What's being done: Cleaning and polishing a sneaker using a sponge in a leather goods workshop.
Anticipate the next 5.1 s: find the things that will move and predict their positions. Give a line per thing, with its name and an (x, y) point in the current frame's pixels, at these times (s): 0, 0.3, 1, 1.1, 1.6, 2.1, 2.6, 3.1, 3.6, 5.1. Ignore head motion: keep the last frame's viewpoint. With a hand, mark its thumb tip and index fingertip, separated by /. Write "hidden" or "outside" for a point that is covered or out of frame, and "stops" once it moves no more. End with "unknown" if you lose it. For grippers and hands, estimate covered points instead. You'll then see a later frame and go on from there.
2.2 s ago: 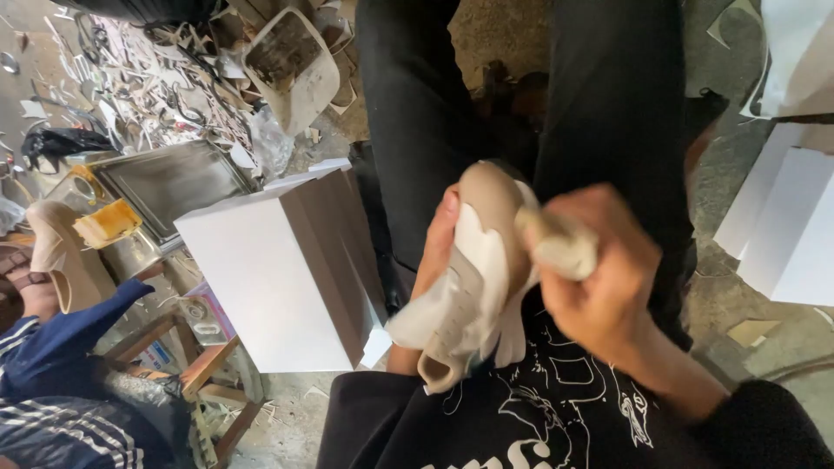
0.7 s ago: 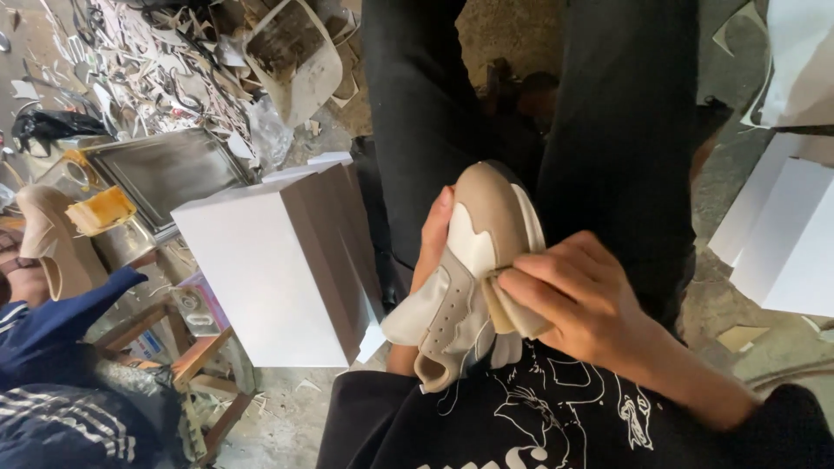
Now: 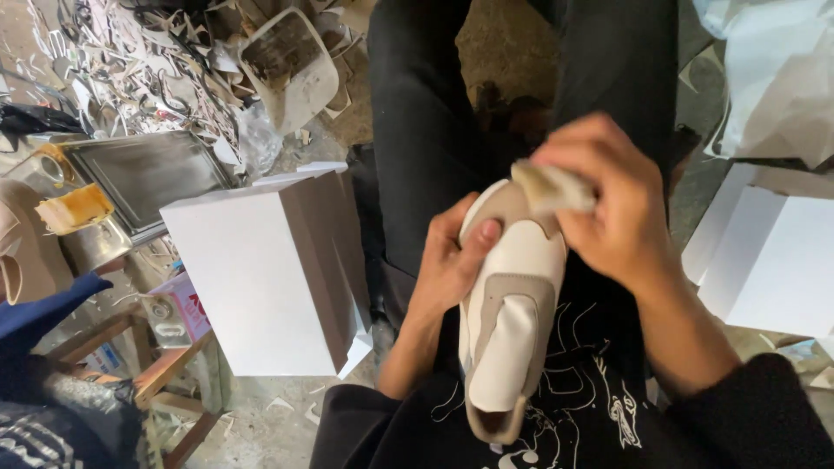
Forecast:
beige and white sneaker with navy heel: (508, 310) (511, 307) outside outside outside outside outside hidden hidden hidden
beige and white sneaker with navy heel: hidden hidden outside outside outside outside (585, 148) (527, 186) (537, 190) (575, 180)
rolled tan sponge pad: (553, 189) (571, 210) (638, 79) (631, 81) (607, 84) (603, 95) (702, 20) (642, 72) (652, 76) (711, 153)
left hand: (495, 221)/(488, 241) (499, 205)/(505, 233) outside outside outside outside (489, 261)/(505, 274) (479, 250)/(442, 225) (505, 254)/(497, 227) (579, 221)/(600, 208)
right hand: (551, 175)/(539, 160) (561, 201)/(547, 195) (625, 80)/(620, 90) (618, 79)/(623, 82) (593, 82)/(587, 81) (590, 95)/(583, 90) (701, 35)/(667, 17) (641, 80)/(621, 79) (659, 85)/(640, 91) (696, 131)/(713, 133)

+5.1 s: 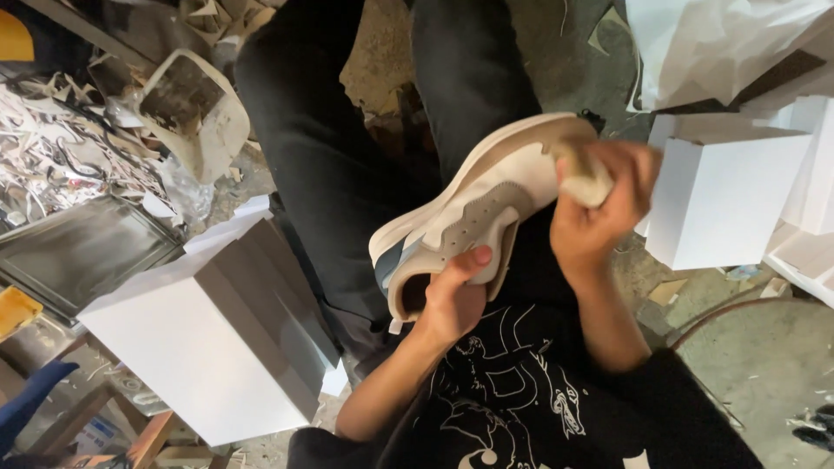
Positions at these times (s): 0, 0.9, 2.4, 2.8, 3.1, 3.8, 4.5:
beige and white sneaker with navy heel: (476, 208) (478, 211) (520, 185) (522, 194) (518, 197) (520, 212) (517, 200)
rolled tan sponge pad: (582, 173) (538, 204) (541, 209) (539, 222) (542, 228) stops
left hand: (484, 251)/(505, 230) (471, 239)/(492, 207) (442, 204)/(490, 200) (448, 205)/(498, 201) (445, 211)/(497, 201) (484, 255)/(520, 227) (433, 214)/(488, 207)
right hand: (563, 157)/(583, 151) (519, 187)/(534, 178) (539, 191)/(539, 183) (543, 203)/(533, 198) (552, 209)/(536, 206) (551, 209)/(538, 203) (542, 219)/(536, 208)

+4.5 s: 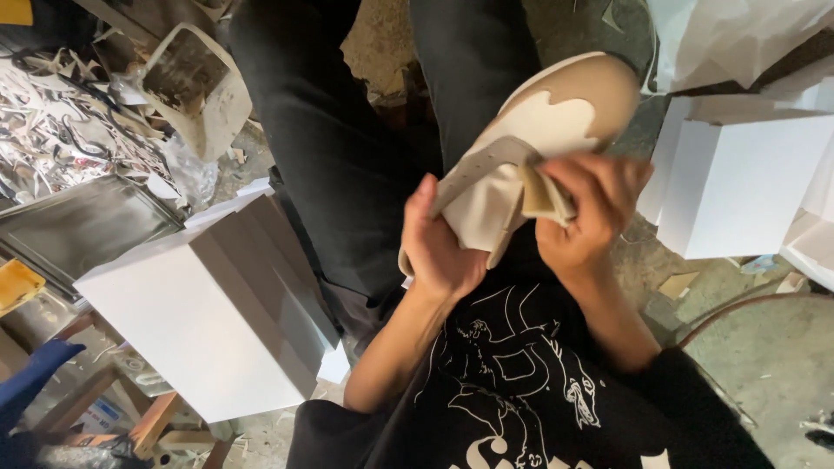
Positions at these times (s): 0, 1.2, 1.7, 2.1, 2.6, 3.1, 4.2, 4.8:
beige and white sneaker with navy heel: (519, 159) (518, 151) (509, 151) (504, 145) (504, 150) (500, 149) (492, 156) (489, 164)
rolled tan sponge pad: (545, 194) (618, 198) (540, 176) (528, 186) (629, 135) (554, 154) (568, 176) (568, 160)
left hand: (429, 171)/(488, 165) (405, 167)/(477, 165) (419, 176)/(475, 163) (415, 182)/(472, 165) (403, 182)/(473, 158) (420, 182)/(469, 155) (408, 177)/(474, 154) (414, 185)/(474, 155)
right hand: (545, 177)/(539, 168) (584, 180)/(590, 186) (536, 161)/(543, 150) (525, 171)/(523, 157) (593, 127)/(625, 124) (531, 133)/(547, 128) (536, 162)/(554, 156) (537, 136)/(551, 135)

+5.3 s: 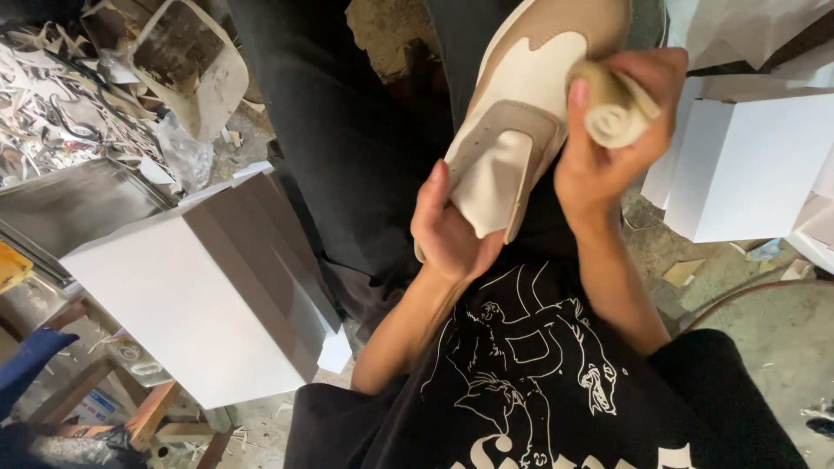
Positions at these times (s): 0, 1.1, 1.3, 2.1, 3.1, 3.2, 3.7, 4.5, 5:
beige and white sneaker with navy heel: (521, 117) (519, 118) (514, 114) (515, 95) (499, 126) (494, 134) (492, 138) (524, 168) (508, 182)
rolled tan sponge pad: (610, 104) (714, 58) (616, 50) (594, 34) (764, 50) (590, 120) (593, 122) (655, 102) (706, 60)
left hand: (439, 163)/(492, 129) (470, 165)/(499, 122) (509, 137)/(541, 115) (508, 113)/(531, 92) (546, 157)/(547, 107) (550, 170)/(541, 118) (571, 168)/(570, 102) (575, 189)/(570, 168) (598, 244)/(607, 194)
right hand: (575, 77)/(599, 72) (678, 45)/(732, 41) (595, 8)/(621, 18) (583, 9)/outside (714, 21)/(724, 24) (583, 80)/(604, 70) (574, 91)/(598, 81) (617, 82)/(635, 82) (674, 30)/(692, 36)

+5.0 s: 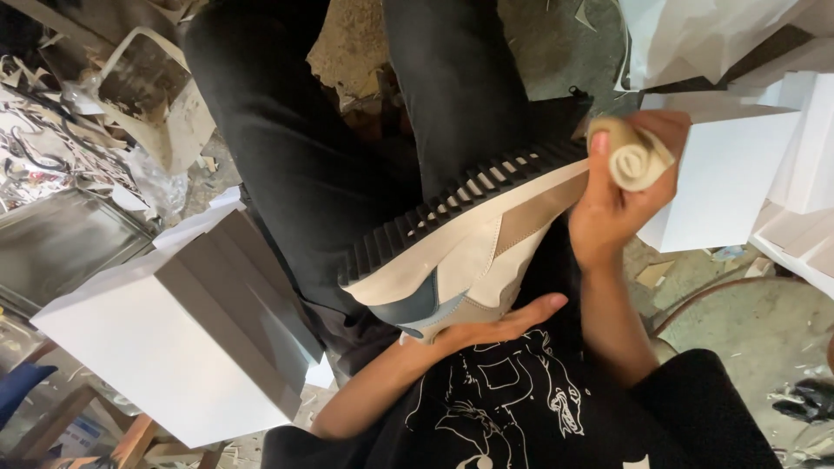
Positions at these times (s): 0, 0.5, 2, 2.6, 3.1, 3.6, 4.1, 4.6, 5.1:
beige and white sneaker with navy heel: (469, 241) (475, 240) (435, 247) (436, 252) (427, 257) stops
rolled tan sponge pad: (631, 154) (548, 257) (583, 223) (536, 284) (437, 230) (456, 255) (453, 254) (461, 261) (437, 245)
left hand: (553, 299)/(559, 255) (511, 272)/(528, 274) (477, 323)/(497, 281) (417, 278)/(444, 274) (422, 281)/(439, 301) (418, 279)/(430, 287) (415, 279)/(418, 293) (417, 279)/(426, 294) (422, 282)/(430, 283)
right hand: (601, 127)/(619, 129) (534, 243)/(541, 230) (550, 227)/(550, 214) (504, 295)/(502, 276) (435, 229)/(426, 211) (459, 249)/(436, 237) (457, 243)/(429, 234) (468, 256)/(445, 248) (440, 239)/(420, 235)

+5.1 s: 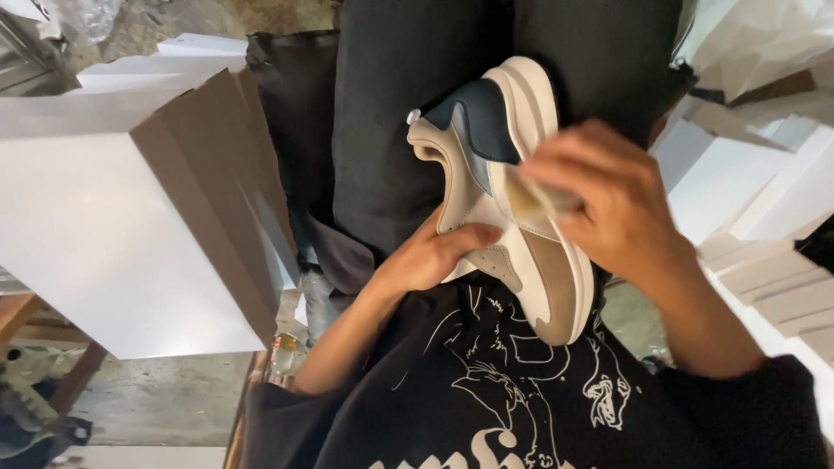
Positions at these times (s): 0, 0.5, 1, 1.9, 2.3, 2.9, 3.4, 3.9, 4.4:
rolled tan sponge pad: (538, 198) (562, 266) (536, 220) (600, 309) (566, 274) (574, 255) (574, 176) (486, 230) (506, 298)
left hand: (496, 234)/(500, 237) (499, 249)/(514, 245) (495, 250)/(494, 254) (508, 244)/(503, 256) (504, 241)/(500, 249) (505, 244)/(504, 248) (502, 247)/(504, 219) (503, 283)/(501, 245) (494, 293)/(503, 203)
right hand: (539, 191)/(525, 181) (572, 262)/(540, 249) (543, 233)/(518, 204) (610, 307)/(581, 283) (580, 277)/(561, 256) (577, 263)/(571, 242) (559, 169)/(534, 150) (510, 211)/(474, 209) (527, 269)/(490, 281)

